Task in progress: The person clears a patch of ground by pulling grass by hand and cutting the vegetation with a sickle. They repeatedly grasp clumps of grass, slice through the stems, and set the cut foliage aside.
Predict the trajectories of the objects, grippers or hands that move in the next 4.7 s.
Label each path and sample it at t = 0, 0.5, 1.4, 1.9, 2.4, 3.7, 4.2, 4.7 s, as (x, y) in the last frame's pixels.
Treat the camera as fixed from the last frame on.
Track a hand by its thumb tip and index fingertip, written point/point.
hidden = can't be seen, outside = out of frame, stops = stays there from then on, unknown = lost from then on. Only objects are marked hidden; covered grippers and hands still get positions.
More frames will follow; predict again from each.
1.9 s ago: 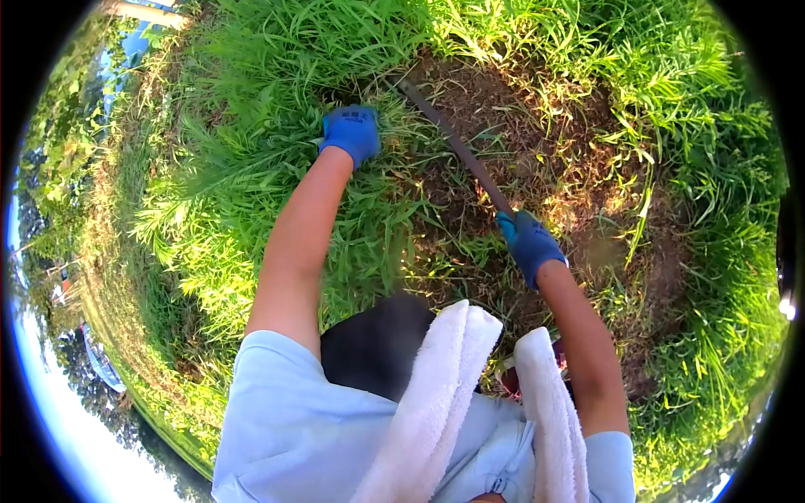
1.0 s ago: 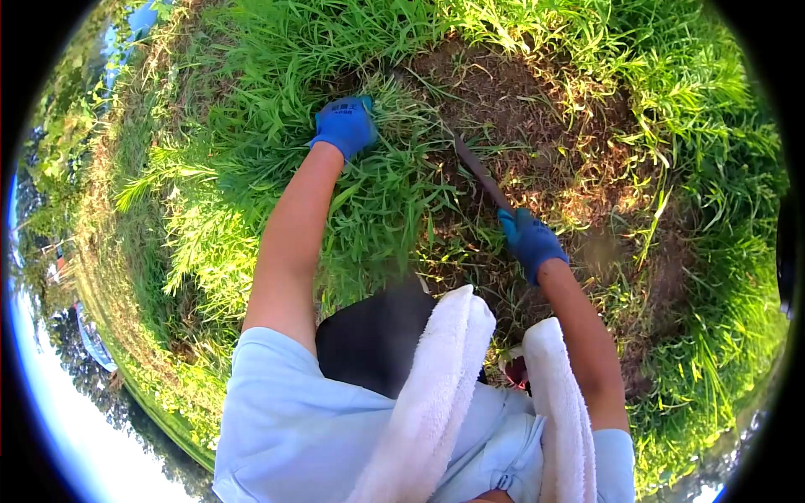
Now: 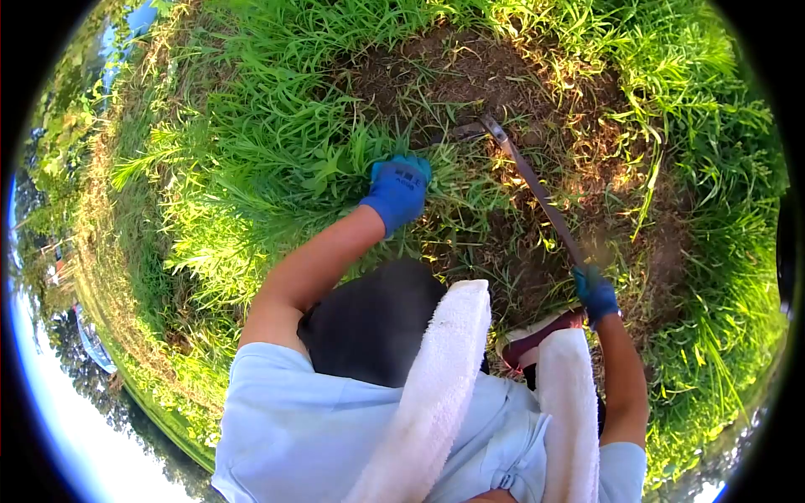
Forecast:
long-handled sickle: (528, 176) (471, 161) (453, 181) (565, 220) (509, 134) (410, 191) (521, 150) (422, 212)
bunch of green grass: (365, 182) (334, 180) (327, 235) (311, 277) hidden hidden hidden hidden
handful of green grass: hidden hidden hidden hidden hidden (312, 201) (345, 274) (340, 244)
left hand: (409, 189)/(409, 170) (377, 172)/(374, 143) (374, 232)/(373, 212) (317, 296)/(309, 278) (284, 288)/(276, 279) (348, 224)/(334, 202) (392, 279)/(392, 270) (355, 248)/(353, 243)
right hand: (576, 273)/(584, 270) (535, 240)/(544, 235) (542, 259)/(549, 254) (609, 301)/(616, 300) (554, 258)/(557, 253) (492, 238)/(509, 231) (582, 233)/(588, 229) (513, 235)/(531, 227)

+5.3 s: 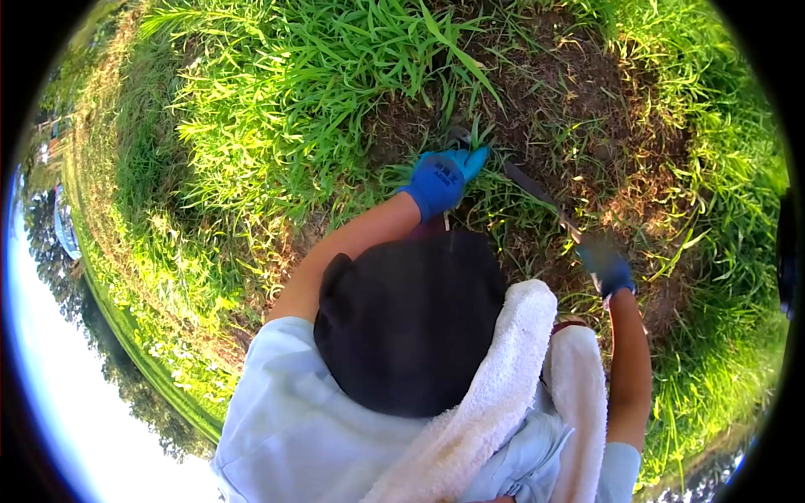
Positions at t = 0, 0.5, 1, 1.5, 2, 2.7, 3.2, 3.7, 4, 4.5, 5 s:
long-handled sickle: (526, 182) (517, 121) (536, 144) (447, 158) (438, 155) (402, 164) (598, 107) (495, 101) (572, 175) (473, 79) (573, 133)
handful of green grass: (459, 182) (358, 152) (416, 200) (360, 164) (358, 194) (303, 181) (470, 144) (392, 196) (392, 196) (392, 196) hidden
tuft of green grass: hidden hidden hidden hidden hidden hidden hidden (392, 32) (422, 166) hidden hidden
left hand: (457, 180)/(483, 152) (367, 169)/(367, 125) (402, 211)/(402, 203) (361, 179)/(359, 165) (359, 209)/(350, 189) (322, 197)/(316, 187) (450, 151)/(461, 128) (403, 68)/(410, 64) (402, 169)/(419, 150) (366, 56)/(370, 52) (394, 171)/(404, 149)
right hand: (588, 259)/(597, 252) (568, 228)/(578, 230) (589, 232)/(600, 235) (530, 213)/(545, 211) (532, 215)/(545, 210) (487, 213)/(506, 209) (604, 215)/(604, 224) (542, 199)/(552, 202) (591, 273)/(596, 275) (516, 166)/(529, 172) (587, 240)/(593, 253)

